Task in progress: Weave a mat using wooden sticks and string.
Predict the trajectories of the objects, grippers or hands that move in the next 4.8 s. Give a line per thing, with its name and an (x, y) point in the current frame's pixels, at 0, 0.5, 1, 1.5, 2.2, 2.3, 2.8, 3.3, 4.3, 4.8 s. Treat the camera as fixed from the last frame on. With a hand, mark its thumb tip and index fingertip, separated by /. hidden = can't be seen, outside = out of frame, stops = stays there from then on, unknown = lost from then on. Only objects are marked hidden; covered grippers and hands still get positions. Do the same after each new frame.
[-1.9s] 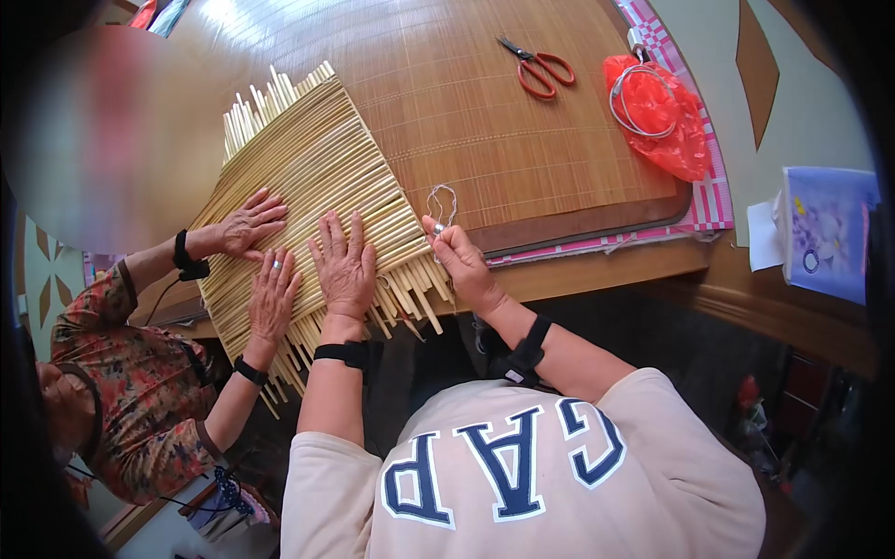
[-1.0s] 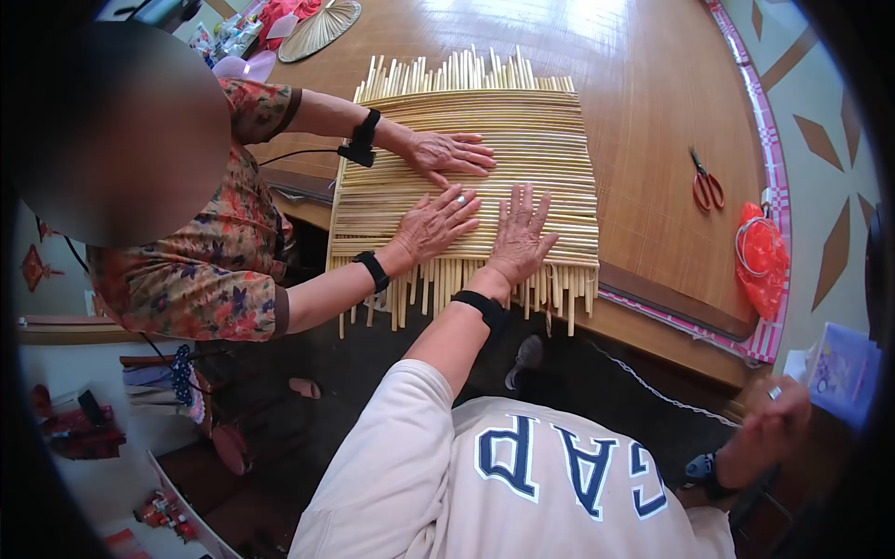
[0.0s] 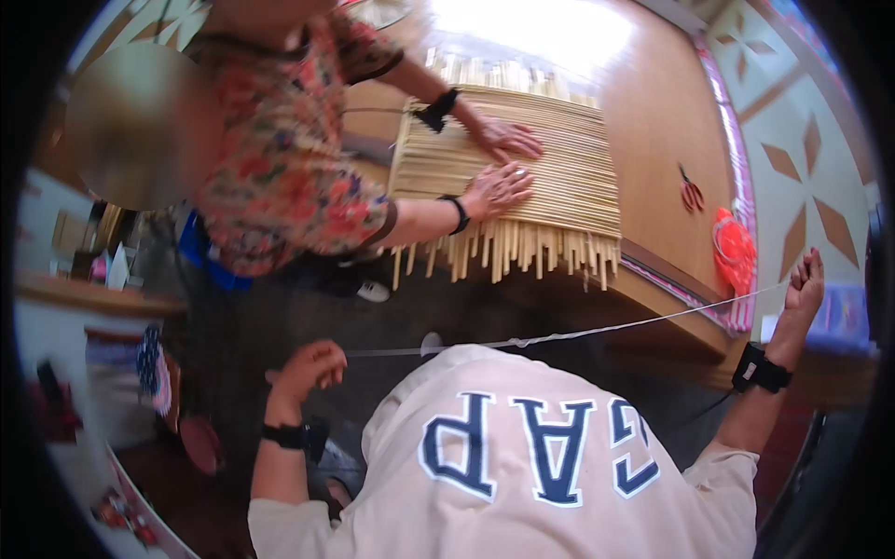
white string with needle: (573, 334) (529, 299) (590, 286) (644, 289) (673, 275) (685, 274) (682, 274) (686, 269) (679, 275) (619, 276)
left hand: (339, 354)/(341, 363) (288, 361)/(295, 369) (387, 316)/(391, 310) (619, 292)/(609, 238) (633, 305)/(645, 277) (631, 300)/(637, 291) (651, 294)/(649, 295) (650, 294)/(649, 293) (632, 336)/(637, 337) (552, 345)/(555, 344)
right hand: (814, 247)/(810, 248) (717, 190)/(719, 195) (696, 206)/(697, 205) (656, 290)/(657, 256) (656, 298)/(650, 311) (674, 286)/(668, 292) (658, 318)/(655, 323) (665, 308)/(673, 309) (661, 318)/(667, 317) (670, 225)/(675, 225)

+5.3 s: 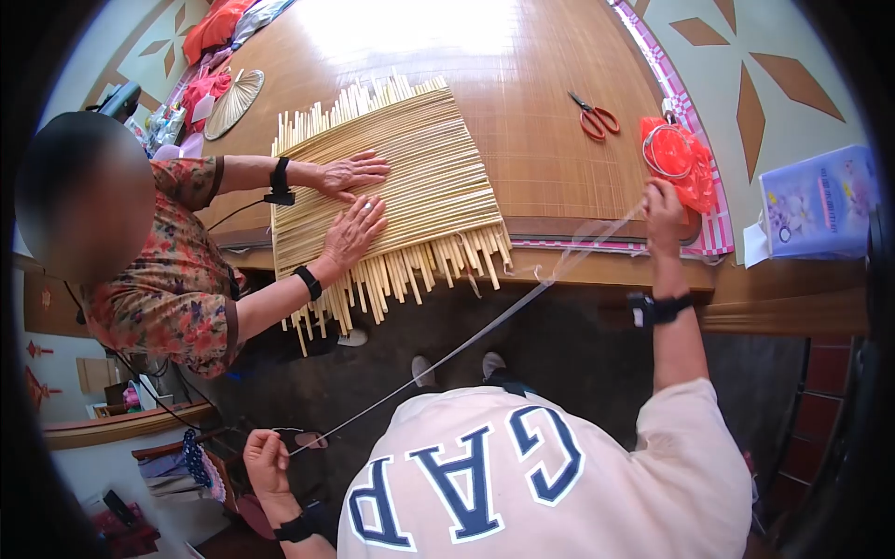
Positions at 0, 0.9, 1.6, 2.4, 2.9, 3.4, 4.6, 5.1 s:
white string with needle: (496, 321) (560, 334) (368, 375) (429, 345) (421, 346) (485, 244) (429, 262) (401, 337)
mat of wooden sticks: (386, 189) (386, 189) (386, 189) (385, 195) (388, 199) (390, 201) (377, 200) (382, 211)
left hand: (271, 432)/(272, 434) (346, 364)/(341, 337) (270, 295)/(270, 293) (284, 262)/(300, 266) (338, 205)/(364, 191) (336, 205)/(366, 191) (331, 208)/(356, 190) (291, 281)/(302, 278)
right hand: (648, 184)/(646, 179) (741, 278)/(734, 264) (372, 370)/(377, 369) (444, 339)/(444, 342) (433, 340)/(433, 345) (486, 204)/(490, 202) (457, 220)/(452, 221) (362, 353)/(363, 355)

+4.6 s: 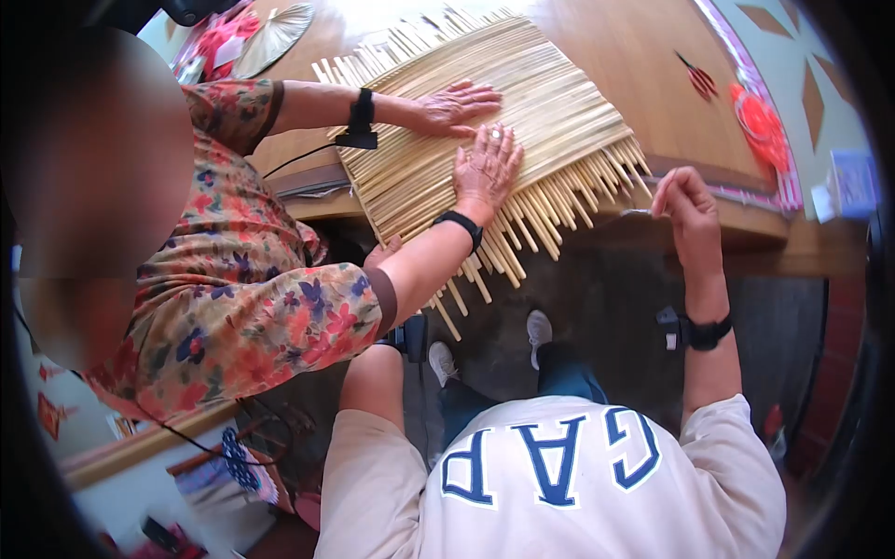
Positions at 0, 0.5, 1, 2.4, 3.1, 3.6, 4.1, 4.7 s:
white string with needle: (636, 212) (571, 299) (521, 355) hidden hidden hidden hidden (461, 269)
mat of wooden sticks: (478, 137) (493, 150) (488, 154) (485, 144) (492, 144) (490, 143) (494, 142) (482, 141)
left hand: (461, 139)/(494, 119) (397, 236)/(408, 231) (401, 246)/(405, 245) (372, 212)/(387, 215) (402, 236)/(406, 228) (414, 246)/(409, 230) (413, 247)/(411, 234) (407, 247)/(411, 246)
right hand: (675, 170)/(670, 171) (485, 319)/(485, 322) (529, 350)/(531, 354) (410, 247)/(410, 240) (426, 268)/(421, 251) (427, 266)/(420, 245) (437, 260)/(434, 248) (451, 259)/(450, 257)

